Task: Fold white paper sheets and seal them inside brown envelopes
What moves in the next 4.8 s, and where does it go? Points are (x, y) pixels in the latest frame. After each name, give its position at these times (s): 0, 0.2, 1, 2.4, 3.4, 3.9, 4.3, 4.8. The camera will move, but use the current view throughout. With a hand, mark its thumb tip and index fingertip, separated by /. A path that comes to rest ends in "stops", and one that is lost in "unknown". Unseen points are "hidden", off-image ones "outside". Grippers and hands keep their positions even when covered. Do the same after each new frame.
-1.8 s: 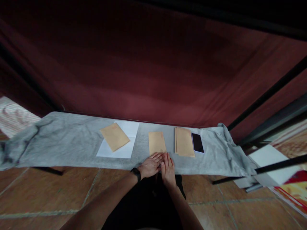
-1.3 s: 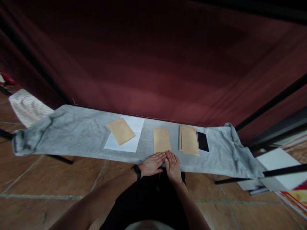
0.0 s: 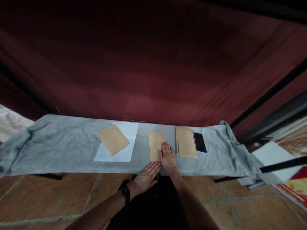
brown envelope: (157, 147) (158, 148) (158, 148) (186, 142) stops
white paper sheet: (118, 142) (118, 142) (118, 142) (118, 142) (118, 142) (119, 143) (118, 143) (127, 146)
brown envelope: (113, 139) (113, 139) (113, 139) (113, 139) (113, 139) (113, 139) (113, 139) (122, 142)
left hand: (157, 181)/(162, 168) (156, 181)/(161, 168) (156, 180)/(160, 166) (147, 178)/(156, 167) (113, 147)/(104, 145) unknown
right hand: (161, 151)/(163, 144) (163, 154)/(165, 146) (170, 162)/(169, 157) (193, 152)/(193, 151) (162, 160)/(160, 156) (132, 156)/(135, 153) (131, 156)/(131, 156) (140, 157)/(143, 156)

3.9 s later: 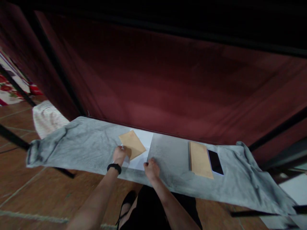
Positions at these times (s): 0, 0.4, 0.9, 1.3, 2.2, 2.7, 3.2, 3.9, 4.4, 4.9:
white paper sheet: (137, 149) (136, 149) (145, 154) (169, 160) (171, 159) (171, 163) (169, 168) (169, 155) stops
brown envelope: (132, 145) (132, 144) (140, 148) (144, 150) (134, 149) stops
right hand: (147, 164)/(149, 162) (146, 165)/(145, 164) (156, 166)/(157, 166) (179, 181)/(183, 179) (182, 182)/(184, 183) (186, 186)/(188, 181) (186, 189)/(184, 179) (181, 162)/(182, 158) (177, 161)/(177, 154) (168, 159)/(168, 153)

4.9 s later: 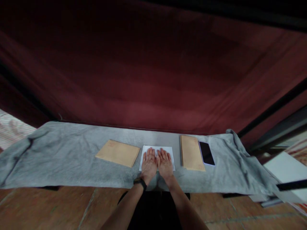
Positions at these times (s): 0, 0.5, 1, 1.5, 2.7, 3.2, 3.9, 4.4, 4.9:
white paper sheet: (157, 157) (160, 158) (158, 158) (158, 158) (158, 159) (158, 159) (160, 148) (159, 165) (156, 165)
left hand: (154, 160)/(154, 151) (154, 155)/(149, 147) (153, 158)/(153, 149) (156, 162)/(158, 153) (150, 159)/(145, 151) (145, 162)/(143, 154) (144, 154)/(146, 155) (144, 170)/(143, 154) (143, 171)/(146, 163)
right hand: (158, 158)/(158, 151) (167, 159)/(171, 152) (156, 157)/(155, 151) (157, 156)/(157, 148) (164, 167)/(168, 157) (165, 171)/(168, 162) (163, 159)/(158, 153) (174, 169)/(173, 164) (164, 163)/(165, 156)

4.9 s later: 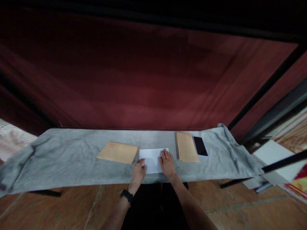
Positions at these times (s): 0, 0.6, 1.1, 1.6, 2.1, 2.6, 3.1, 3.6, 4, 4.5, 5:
white paper sheet: (154, 160) (153, 161) (154, 161) (153, 161) (154, 160) (154, 161) (155, 161) (154, 160) (155, 151) (155, 163) (155, 157)
left hand: (142, 166)/(145, 160) (159, 165)/(160, 157) (158, 168)/(159, 157) (158, 169)/(158, 158) (150, 171)/(148, 160) (146, 172)/(145, 162) (149, 176)/(147, 164) (150, 177)/(149, 165) (148, 173)/(146, 161) (143, 177)/(146, 165) (146, 162)/(144, 155)
right hand: (161, 158)/(162, 152) (163, 159)/(163, 151) (156, 160)/(154, 154) (162, 160)/(163, 151) (166, 162)/(168, 154) (168, 168)/(167, 160) (165, 172)/(169, 163) (170, 164)/(170, 162) (170, 153)/(167, 153) (164, 176)/(160, 175) (164, 154)/(166, 144)

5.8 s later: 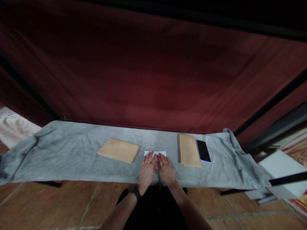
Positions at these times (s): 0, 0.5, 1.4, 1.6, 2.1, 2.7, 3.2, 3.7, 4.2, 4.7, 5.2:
white paper sheet: (155, 159) (155, 159) (155, 160) (155, 160) (154, 159) (152, 170) (152, 169) (157, 163) (159, 162) (165, 165) (163, 173)
brown envelope: (119, 150) (119, 150) (119, 150) (119, 150) (119, 150) (119, 150) (119, 150) (119, 150) (118, 150) (137, 155) (137, 153)
left hand: (153, 163)/(155, 156) (156, 164)/(150, 154) (146, 165)/(144, 157) (147, 169)/(148, 160) (147, 170)/(152, 168) (146, 174)/(144, 173) (142, 168)/(140, 170) (132, 160)/(134, 155) (134, 159)/(133, 156) (149, 174)/(152, 170) (147, 169)/(150, 163)
right hand: (159, 164)/(157, 156) (162, 163)/(162, 154) (162, 166)/(162, 157) (161, 167)/(162, 157) (158, 170)/(156, 160) (159, 169)/(158, 165) (163, 169)/(158, 168) (166, 165)/(164, 163) (169, 165)/(165, 163) (175, 168)/(173, 166) (175, 174)/(173, 172)

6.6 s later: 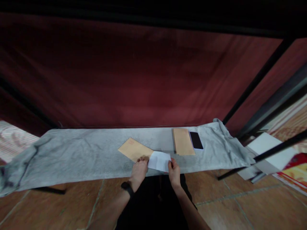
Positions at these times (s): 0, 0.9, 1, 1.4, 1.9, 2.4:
brown envelope: (135, 151) (136, 151) (136, 151) (136, 150) (138, 151) (141, 154)
left hand: (144, 165)/(147, 163) (137, 155)/(133, 150) (139, 156)/(134, 150) (141, 157)/(136, 150) (132, 151)/(128, 145) (127, 153)/(130, 149)

